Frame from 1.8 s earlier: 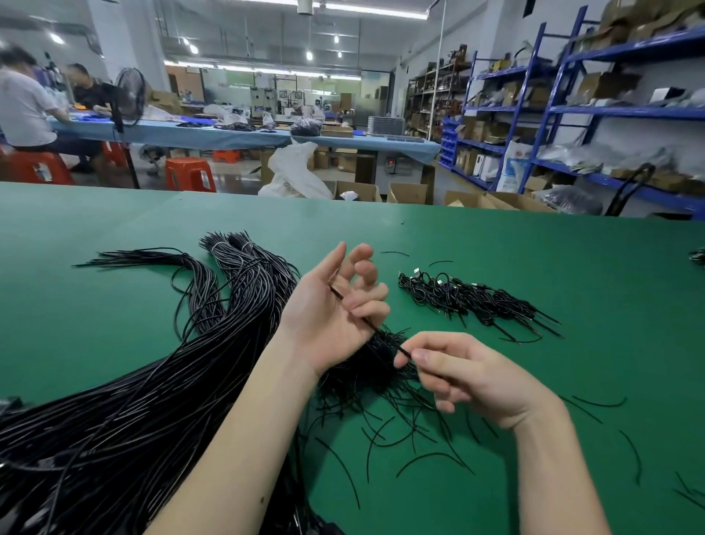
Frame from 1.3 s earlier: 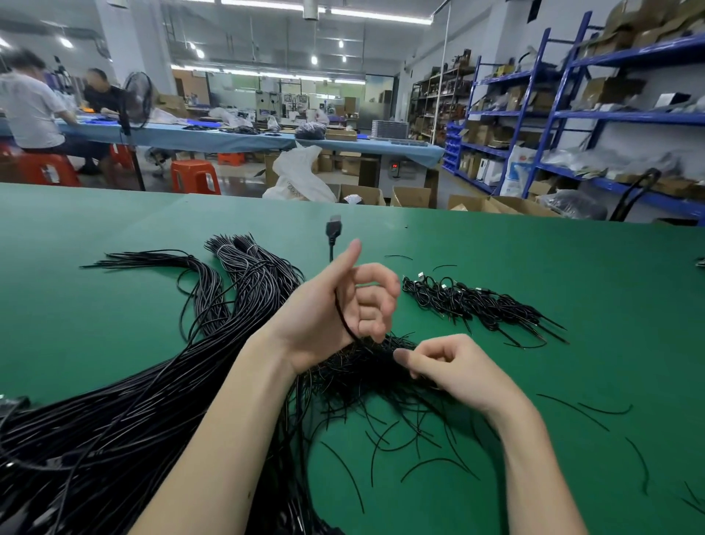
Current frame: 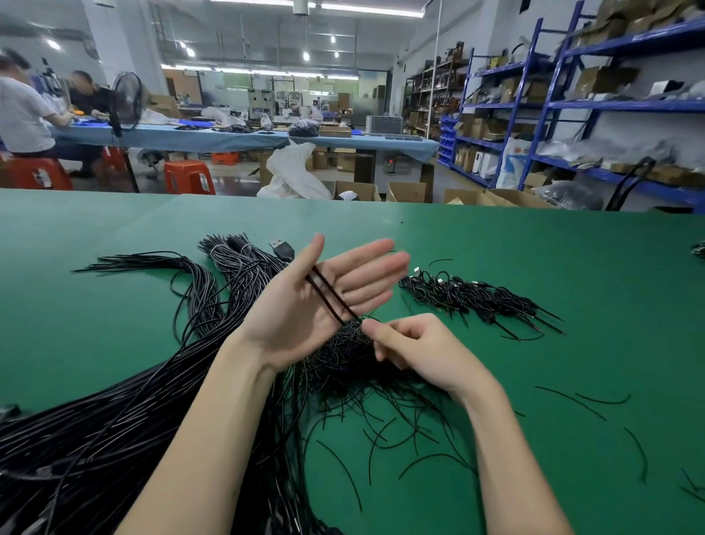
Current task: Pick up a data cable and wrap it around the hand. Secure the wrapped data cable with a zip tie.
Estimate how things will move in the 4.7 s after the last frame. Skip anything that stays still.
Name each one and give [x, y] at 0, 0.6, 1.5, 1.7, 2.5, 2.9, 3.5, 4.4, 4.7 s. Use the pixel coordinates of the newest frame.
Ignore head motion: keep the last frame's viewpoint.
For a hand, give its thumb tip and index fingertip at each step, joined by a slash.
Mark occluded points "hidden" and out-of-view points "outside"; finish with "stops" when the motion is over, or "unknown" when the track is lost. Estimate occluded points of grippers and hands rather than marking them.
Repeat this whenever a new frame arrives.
black USB data cable: [334, 298] [355, 312] [366, 340] [358, 312] [367, 319] [372, 317] [409, 386] [401, 338] [400, 325]
left hand: [334, 240]/[396, 255] [389, 312]/[404, 313] [404, 322]/[418, 352] [377, 277]/[404, 302] [376, 274]/[382, 291] [393, 281]/[404, 301] [424, 390]/[404, 410] [400, 310]/[392, 336] [392, 298]/[387, 324]
right hand: [356, 321]/[376, 359] [383, 301]/[372, 305] [397, 319]/[392, 327] [389, 297]/[384, 291] [380, 348]/[384, 348] [379, 326]/[382, 339] [368, 343]/[372, 343] [401, 326]/[407, 322] [408, 310]/[406, 303]

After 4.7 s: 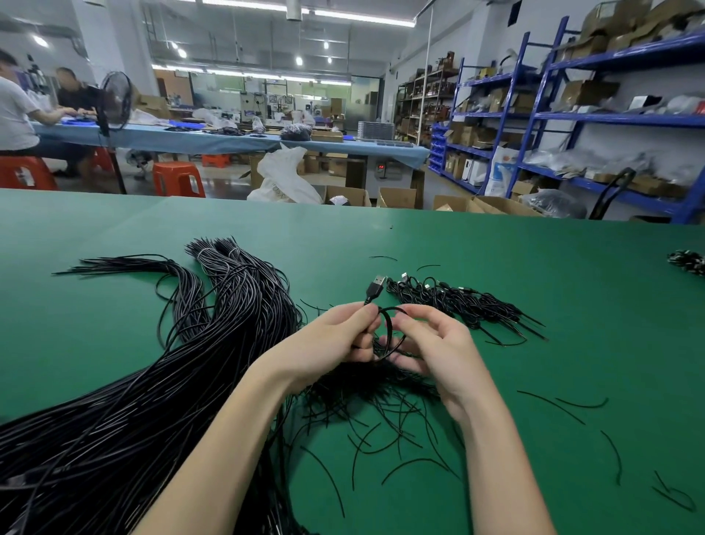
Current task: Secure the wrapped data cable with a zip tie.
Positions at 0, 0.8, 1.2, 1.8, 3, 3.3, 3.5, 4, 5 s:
black USB data cable: [386, 331] [404, 309] [397, 317] [398, 335] [353, 307] [355, 312] [355, 313] [371, 311] [401, 328]
short black twist tie: hidden hidden hidden hidden [374, 355] [387, 341] [397, 349] [360, 321] [379, 321]
left hand: [378, 304]/[372, 330] [401, 314]/[410, 312] [403, 324]/[402, 350] [396, 333]/[407, 354] [346, 313]/[360, 328] [350, 315]/[345, 321] [349, 318]/[344, 326] [366, 320]/[363, 338] [388, 321]/[380, 335]
right hand: [394, 315]/[392, 309] [389, 296]/[373, 303] [387, 302]/[374, 320] [388, 318]/[394, 342] [374, 352]/[373, 350] [394, 339]/[387, 341] [403, 346]/[398, 352] [371, 326]/[370, 331] [389, 349]/[379, 347]

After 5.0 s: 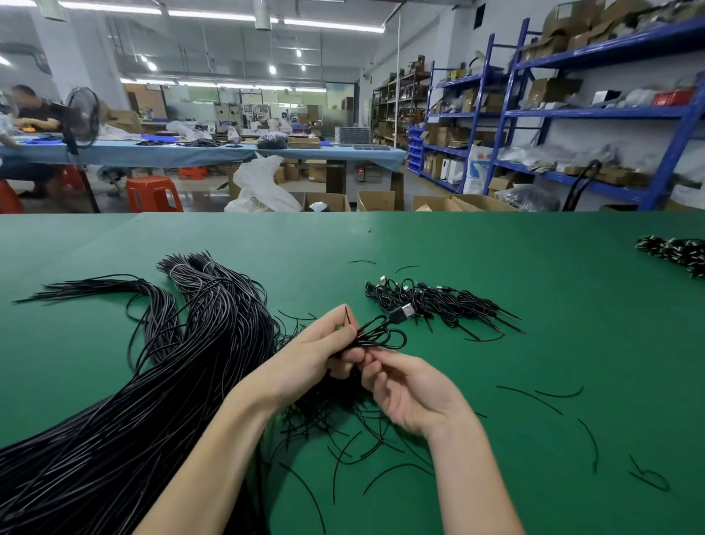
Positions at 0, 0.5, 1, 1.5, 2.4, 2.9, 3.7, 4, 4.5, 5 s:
black USB data cable: [374, 333] [367, 385] [349, 339] [365, 339] [348, 329] [366, 325] [339, 333] [352, 317] [333, 319] [338, 315]
short black twist tie: [352, 328] [360, 367] [349, 321] [365, 323] [353, 325] [359, 332] [344, 329] [351, 334] [342, 322] [345, 322]
left hand: [361, 327]/[353, 341] [356, 383]/[349, 387] [349, 325]/[346, 325] [361, 328]/[366, 328] [349, 331]/[353, 325] [357, 340]/[361, 320] [346, 330]/[350, 332] [348, 334]/[350, 314] [336, 315]/[343, 317] [337, 318]/[342, 310]
right hand: [364, 355]/[355, 353] [354, 374]/[362, 374] [355, 331]/[354, 334] [364, 322]/[365, 329] [356, 324]/[355, 329] [355, 333]/[350, 342] [347, 329]/[348, 329] [349, 335]/[350, 338] [341, 327]/[345, 323] [342, 323]/[337, 330]

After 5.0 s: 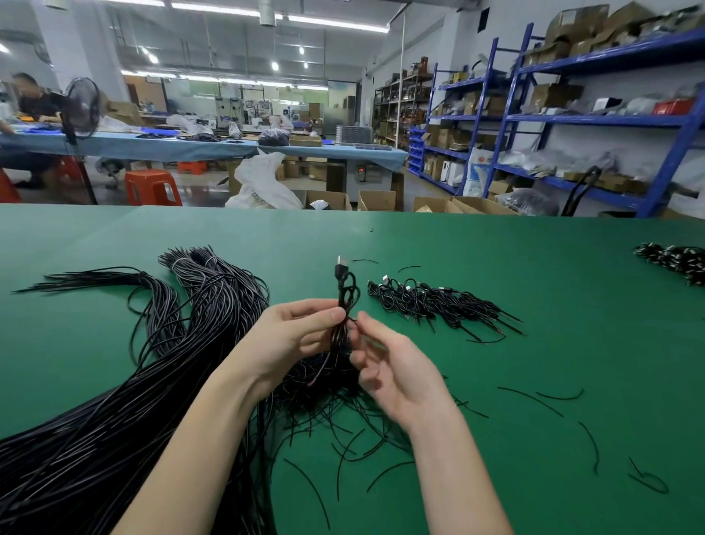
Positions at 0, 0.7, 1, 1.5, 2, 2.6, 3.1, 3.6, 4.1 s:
short black twist tie: [351, 320] [357, 326] [352, 327] [352, 331] [350, 329] [344, 320] [341, 322] [335, 325] [343, 324]
left hand: [344, 316]/[349, 307] [348, 325]/[353, 313] [343, 321]/[349, 318] [346, 327]/[351, 320] [343, 329]/[350, 323] [336, 318]/[337, 310] [333, 314]/[343, 309] [334, 318]/[344, 314] [337, 322]/[338, 311]
right hand: [349, 321]/[344, 327] [354, 327]/[353, 336] [354, 334]/[359, 324] [351, 338]/[350, 342] [353, 327]/[355, 334] [351, 320]/[351, 324] [339, 330]/[336, 331] [335, 333]/[338, 325] [346, 327]/[348, 321]

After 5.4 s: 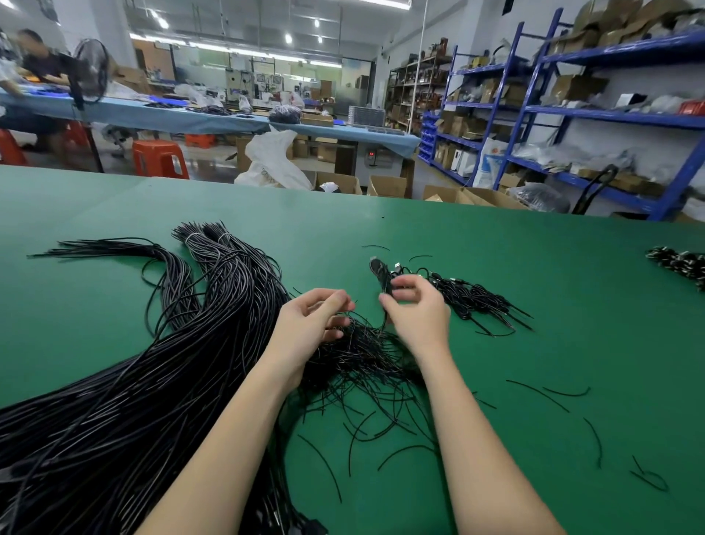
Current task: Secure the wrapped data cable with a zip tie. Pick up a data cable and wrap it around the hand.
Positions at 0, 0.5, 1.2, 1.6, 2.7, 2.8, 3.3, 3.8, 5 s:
black USB data cable: hidden hidden hidden hidden [384, 279] [392, 301] [329, 308] [336, 307] [337, 301]
left hand: [342, 293]/[349, 299] [342, 294]/[350, 302] [352, 303]/[359, 313] [280, 331]/[272, 324] [343, 284]/[349, 279] [359, 313]/[370, 290] [309, 246]/[356, 270] [329, 234]/[377, 290] [338, 248]/[407, 281]
right hand: [382, 293]/[389, 284] [377, 302]/[387, 295] [375, 326]/[366, 322] [369, 337]/[358, 334] [371, 301]/[366, 305] [407, 295]/[400, 297] [374, 338]/[391, 363] [366, 321]/[387, 363] [355, 334]/[357, 370]

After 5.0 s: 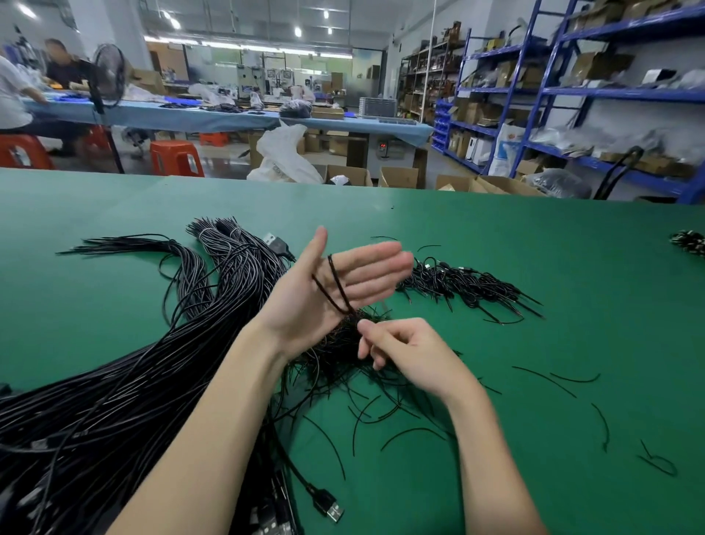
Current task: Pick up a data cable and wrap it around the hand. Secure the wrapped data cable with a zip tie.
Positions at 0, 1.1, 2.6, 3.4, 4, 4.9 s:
black USB data cable: [336, 289] [338, 334] [349, 293] [388, 317] [384, 312] [392, 299]
left hand: [335, 238]/[404, 268] [377, 282]/[403, 364] [401, 311]/[388, 331] [410, 326]/[395, 351] [386, 285]/[378, 313] [384, 279]/[388, 309]
right hand: [354, 321]/[357, 356] [363, 361]/[377, 380] [400, 288]/[384, 267] [379, 280]/[384, 311] [386, 310]/[387, 298] [400, 269]/[374, 277]

